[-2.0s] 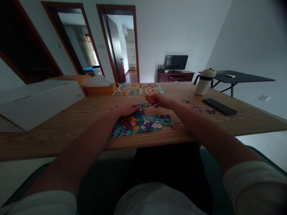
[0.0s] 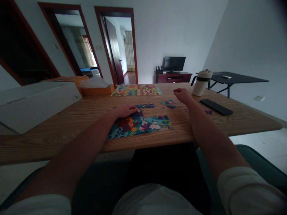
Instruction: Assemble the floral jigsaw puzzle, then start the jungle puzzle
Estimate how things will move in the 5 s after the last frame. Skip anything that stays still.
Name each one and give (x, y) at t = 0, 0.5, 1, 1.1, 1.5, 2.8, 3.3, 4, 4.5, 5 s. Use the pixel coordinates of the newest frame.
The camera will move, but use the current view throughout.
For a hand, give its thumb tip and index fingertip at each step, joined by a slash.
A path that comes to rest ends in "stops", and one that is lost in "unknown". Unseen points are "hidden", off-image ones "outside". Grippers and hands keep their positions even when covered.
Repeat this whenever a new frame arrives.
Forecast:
dark blue jigsaw piece: (151, 106) (151, 106) (151, 106) (151, 106) (151, 106) (150, 104) (155, 101) (150, 106) (149, 106) (151, 105)
left hand: (138, 110)/(138, 111) (138, 110)/(138, 111) (139, 110)/(139, 110) (140, 110)/(140, 109) (142, 111)/(142, 110) (142, 111)/(142, 110) (144, 111)/(144, 109) (144, 111)/(144, 109) (145, 111)/(144, 108) (143, 109)/(143, 106)
right hand: (174, 93)/(172, 92) (159, 105)/(159, 101) (153, 108)/(151, 103) (153, 107)/(151, 104) (154, 107)/(152, 103) (153, 105)/(152, 101) (155, 101)/(151, 97) (153, 106)/(148, 106) (150, 109)/(148, 109) (162, 97)/(158, 95)

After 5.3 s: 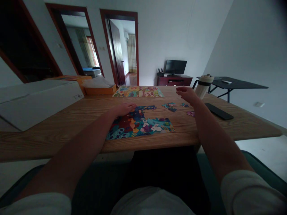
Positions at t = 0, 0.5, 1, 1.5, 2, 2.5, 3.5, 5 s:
blue patterned jigsaw piece: (185, 106) (185, 106) (184, 105) (158, 104) (160, 105) (148, 109) stops
left hand: (136, 105)/(136, 106) (136, 107)/(136, 108) (137, 107)/(136, 109) (137, 108)/(137, 108) (138, 108)/(137, 109) (139, 108)/(138, 110) (144, 114)/(144, 112) (146, 117)/(147, 114)
right hand: (176, 93)/(175, 91) (201, 91)/(198, 89) (182, 108)/(181, 103) (161, 107)/(158, 104) (158, 110)/(157, 105) (146, 113)/(145, 110) (151, 113)/(148, 111) (150, 113)/(146, 111)

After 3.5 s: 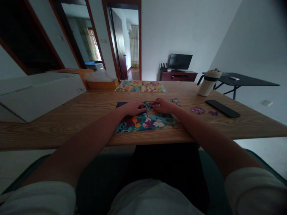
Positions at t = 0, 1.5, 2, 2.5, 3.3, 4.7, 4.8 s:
purple floral jigsaw piece: (196, 110) (196, 110) (196, 110) (196, 110) (196, 109) (150, 108) (150, 109)
left hand: (147, 110)/(146, 108) (148, 112)/(149, 109) (148, 112)/(148, 109) (149, 112)/(151, 106) (142, 102)/(142, 103) (146, 108)/(148, 107) (147, 109)/(148, 108)
right hand: (153, 109)/(151, 107) (152, 108)/(149, 106) (150, 109)/(148, 106) (161, 92)/(159, 90) (199, 105)/(197, 105) (151, 108)/(154, 106) (152, 107)/(155, 106)

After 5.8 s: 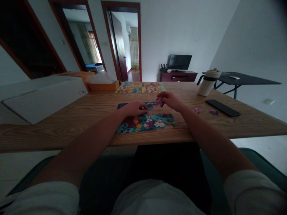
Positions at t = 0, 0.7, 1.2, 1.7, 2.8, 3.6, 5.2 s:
purple floral jigsaw piece: (160, 102) (156, 106) (156, 107) (157, 107) (170, 110) (179, 108) (179, 108)
right hand: (161, 100)/(159, 98) (156, 107)/(155, 104) (156, 108)/(154, 106) (157, 109)/(156, 107) (169, 111)/(167, 110) (192, 109)/(193, 108) (175, 102)/(178, 101)

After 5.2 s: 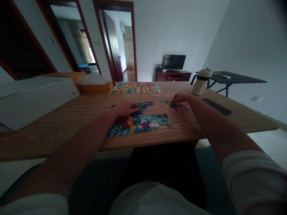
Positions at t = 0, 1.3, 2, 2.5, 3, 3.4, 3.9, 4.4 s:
teal jigsaw piece: (171, 102) (158, 115) (179, 119) (171, 115) (154, 109) (153, 112) stops
left hand: (139, 110)/(139, 109) (140, 110)/(139, 110) (139, 110)/(139, 110) (139, 110)/(139, 110) (140, 111)/(140, 110) (140, 111)/(140, 110) (140, 111)/(141, 109) (149, 118)/(152, 113)
right hand: (170, 102)/(173, 101) (153, 119)/(153, 119) (180, 117)/(178, 117) (173, 111)/(168, 111) (155, 106)/(150, 106) (155, 107)/(153, 107) (154, 109)/(155, 109) (154, 113)/(154, 112)

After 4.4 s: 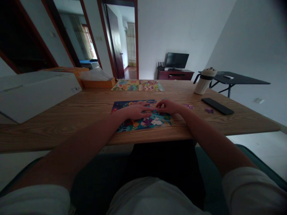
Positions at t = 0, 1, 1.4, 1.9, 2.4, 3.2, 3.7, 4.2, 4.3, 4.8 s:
purple floral jigsaw piece: hidden (176, 107) (174, 107) (160, 103) (157, 105) (160, 106) (161, 106) (163, 106) (164, 105) (168, 107)
left hand: (151, 115)/(154, 110) (141, 106)/(140, 107) (141, 107)/(140, 107) (141, 107)/(140, 107) (141, 108)/(140, 107) (141, 108)/(140, 107) stops
right hand: (156, 111)/(156, 110) (177, 108)/(179, 107) (173, 112)/(173, 109) (160, 103)/(160, 101) (157, 105)/(156, 105) (161, 106)/(159, 105) (158, 102)/(155, 101) (163, 107)/(162, 104) (165, 109)/(164, 106) (189, 103)/(185, 100)

